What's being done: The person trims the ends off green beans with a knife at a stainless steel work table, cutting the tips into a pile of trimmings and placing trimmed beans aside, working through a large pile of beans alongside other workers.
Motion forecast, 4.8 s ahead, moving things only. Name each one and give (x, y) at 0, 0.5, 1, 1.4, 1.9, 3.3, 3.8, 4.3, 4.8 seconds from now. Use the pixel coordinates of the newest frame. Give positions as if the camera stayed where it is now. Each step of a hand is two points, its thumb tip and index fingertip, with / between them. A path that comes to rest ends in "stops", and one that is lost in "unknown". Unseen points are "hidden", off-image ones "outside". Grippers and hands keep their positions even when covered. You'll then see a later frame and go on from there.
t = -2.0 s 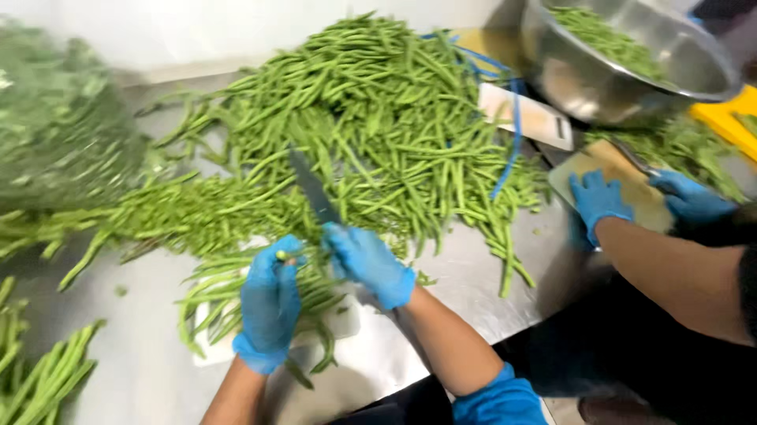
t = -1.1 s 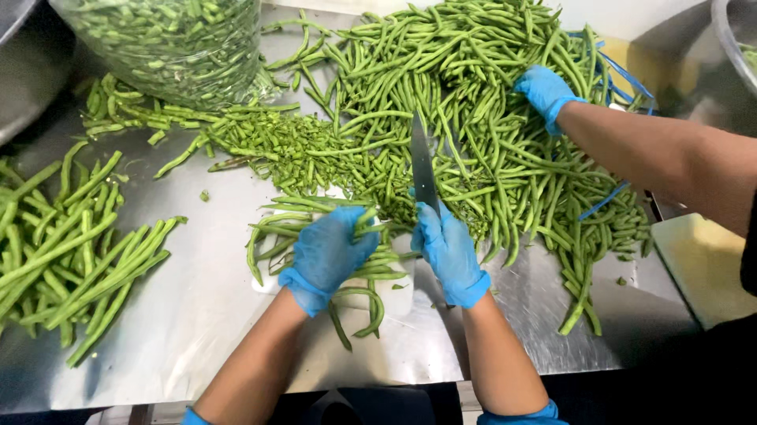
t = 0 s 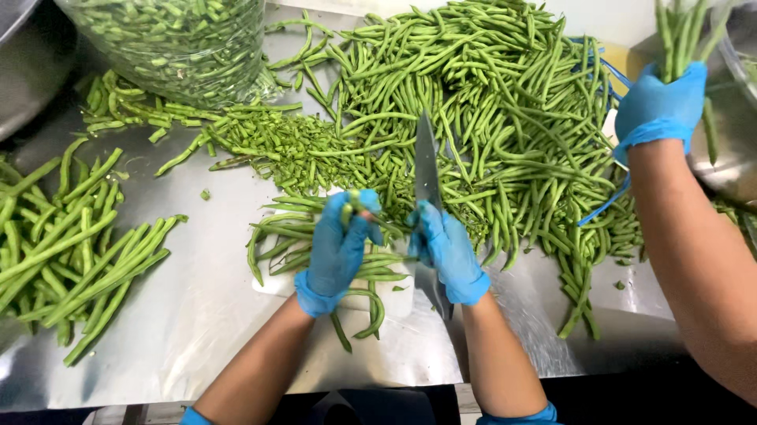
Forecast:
large kitchen knife: (428, 201) (425, 202) (435, 195) (425, 197) (426, 198) (418, 209) (445, 192) (443, 189) (462, 189)
bunch of green beans: (355, 210) (360, 219) (360, 250) (371, 249) (374, 229) (344, 209) (381, 257) (379, 232) (369, 208)
left hand: (368, 215)/(369, 201) (370, 221)/(372, 216) (366, 258)/(362, 250) (368, 255)/(365, 247) (383, 241)/(377, 230) (348, 202)/(356, 200) (380, 267)/(377, 262) (376, 244)/(369, 241) (376, 225)/(382, 211)
right hand: (427, 202)/(408, 221) (421, 210)/(410, 231) (431, 209)/(418, 202) (425, 213)/(411, 207) (427, 216)/(413, 208) (415, 214)/(398, 236) (440, 203)/(424, 199) (440, 205)/(428, 204) (460, 190)/(437, 214)

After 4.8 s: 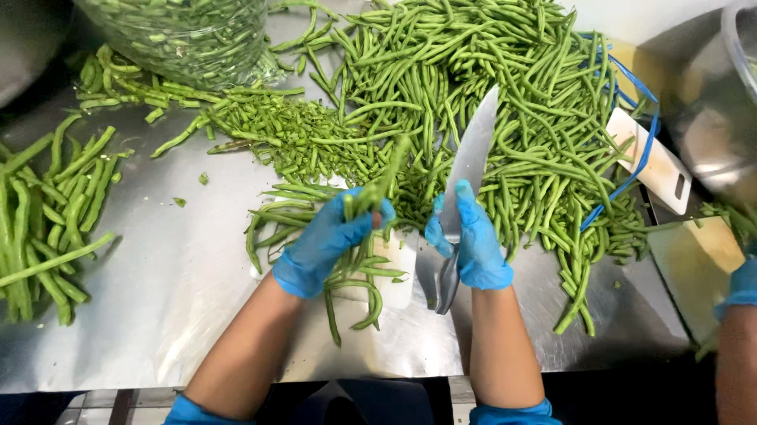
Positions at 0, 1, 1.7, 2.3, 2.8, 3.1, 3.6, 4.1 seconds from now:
large kitchen knife: (465, 183) (439, 185) (402, 214) (441, 196) (424, 192) (416, 199) (442, 189) (428, 192)
bunch of green beans: (370, 198) (373, 234) (367, 221) (391, 223) (340, 200) (362, 202) (369, 246) (371, 245)
left hand: (378, 216)/(383, 202) (366, 252)/(363, 230) (373, 236)/(373, 240) (403, 241)/(398, 228) (363, 200)/(361, 196) (379, 211)/(373, 201) (365, 254)/(361, 245) (358, 255)/(357, 242)
right hand: (464, 184)/(439, 207) (435, 202)/(421, 191) (405, 228)/(400, 208) (435, 205)/(414, 214) (420, 210)/(403, 205) (414, 213)/(396, 228) (437, 203)/(422, 193) (427, 206)/(417, 198)

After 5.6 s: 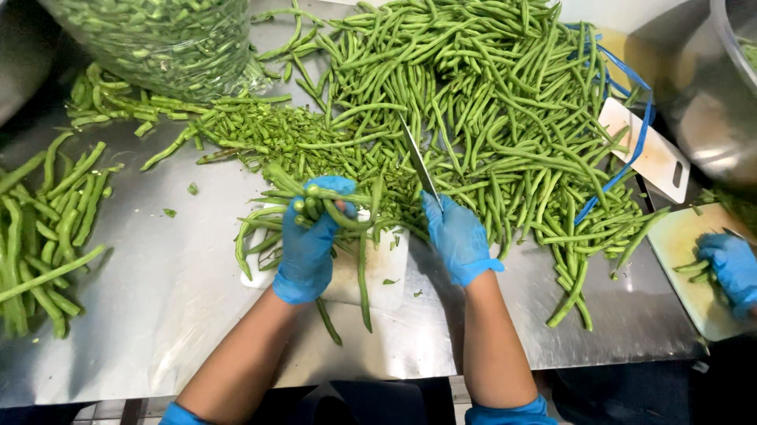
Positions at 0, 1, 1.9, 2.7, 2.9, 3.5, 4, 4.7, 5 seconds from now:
large kitchen knife: (427, 185) (393, 210) (460, 172) (442, 178) (424, 195) (413, 212) (446, 177) (377, 206) (385, 207)
bunch of green beans: (322, 203) (356, 226) (368, 215) (341, 204) (340, 202) (350, 212) (366, 239) (356, 227) (358, 229)
left hand: (339, 206)/(336, 187) (368, 214)/(370, 214) (376, 231)/(369, 222) (362, 207)/(361, 195) (359, 204)/(356, 195) (370, 217)/(372, 208) (368, 274)/(360, 248) (369, 247)/(371, 239) (366, 249)/(373, 239)
right hand: (427, 200)/(432, 202) (394, 224)/(380, 245) (452, 189)/(438, 179) (434, 189)/(423, 196) (420, 212)/(411, 191) (409, 223)/(399, 231) (438, 192)/(424, 201) (392, 228)/(385, 202) (395, 226)/(389, 205)

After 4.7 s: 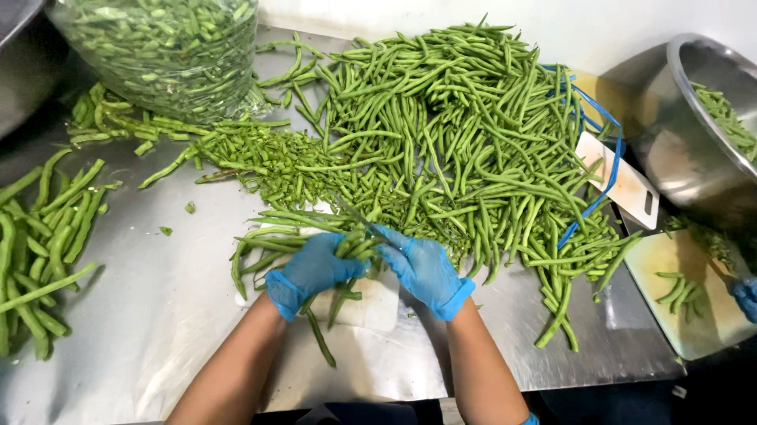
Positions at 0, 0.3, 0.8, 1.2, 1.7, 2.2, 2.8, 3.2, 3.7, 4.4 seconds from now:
large kitchen knife: (371, 228) (379, 230) (401, 221) (421, 207) (414, 214) (432, 191) (447, 200) (439, 206) (404, 221) (386, 215)
bunch of green beans: (352, 248) (355, 249) (366, 249) (323, 225) (315, 231) (293, 197) (22, 298) (22, 298) (22, 298) hidden
small bunch of green beans: hidden hidden hidden hidden hidden (301, 259) (301, 259) (320, 249) (322, 266) (318, 272)
left hand: (362, 269)/(364, 260) (359, 270)/(366, 261) (374, 271)/(378, 259) (346, 227)/(350, 211) (349, 229)/(352, 216) (326, 203)/(322, 187) (142, 256)/(70, 203) (329, 222)/(335, 212) (323, 251)/(318, 251) (319, 245)/(321, 244)
right hand: (386, 250)/(379, 225) (389, 248)/(383, 227) (402, 237)/(395, 239) (416, 221)/(402, 212) (411, 219)/(394, 229) (426, 199)/(415, 218) (441, 194)/(427, 213) (440, 200)/(416, 214) (400, 232)/(399, 232) (388, 237)/(388, 225)

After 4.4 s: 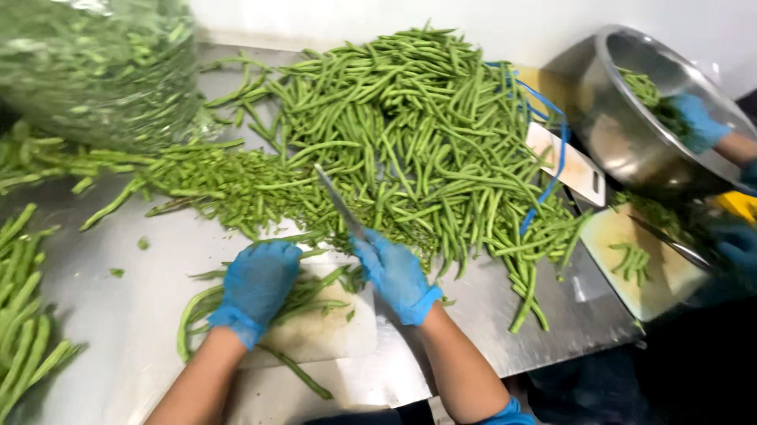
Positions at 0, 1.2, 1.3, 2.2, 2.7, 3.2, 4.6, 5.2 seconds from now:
large kitchen knife: (354, 224) (336, 240) (348, 241) (364, 234) (395, 217) (363, 228) (365, 234) (355, 246)
small bunch of green beans: (290, 293) (320, 290) (322, 288) (294, 256) (285, 240) (302, 248) (304, 266) (306, 262)
left hand: (290, 263)/(291, 261) (322, 278)/(330, 256) (327, 280)/(338, 255) (284, 241)/(300, 240) (291, 248)/(293, 232) (301, 259)/(305, 251) (318, 268)/(332, 252) (319, 267)/(324, 260)
right hand: (358, 247)/(356, 234) (345, 259)/(340, 254) (353, 258)/(340, 262) (363, 246)/(359, 278) (392, 225)/(372, 236) (367, 243)/(361, 234) (363, 240)/(355, 274) (357, 261)/(352, 283)

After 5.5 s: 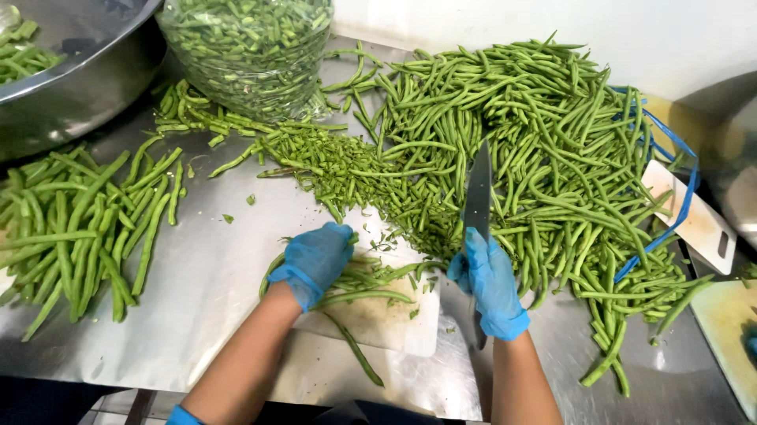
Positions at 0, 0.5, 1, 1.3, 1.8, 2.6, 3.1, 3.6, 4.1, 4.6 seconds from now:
large kitchen knife: (477, 227) (432, 236) (442, 242) (501, 220) (512, 213) (435, 239) (494, 222) (434, 238) (436, 240) (448, 234)
small bunch of green beans: (348, 237) (396, 251) (405, 261) (339, 218) (349, 219) (362, 236) (368, 243) (389, 247) (405, 271) (362, 243)
left hand: (350, 248)/(348, 239) (391, 266)/(390, 249) (402, 268)/(405, 254) (346, 214)/(351, 209) (349, 222)/(355, 204) (367, 225)/(381, 218) (368, 258)/(369, 244) (391, 256)/(398, 234) (398, 274)/(410, 260) (366, 236)/(377, 238)
right hand: (472, 231)/(461, 248) (433, 254)/(424, 254) (441, 243)/(426, 272) (498, 222)/(479, 236) (506, 223)/(508, 228) (428, 253)/(421, 281) (487, 232)/(467, 224) (436, 254)/(438, 230) (432, 250)/(416, 264) (445, 237)/(423, 233)

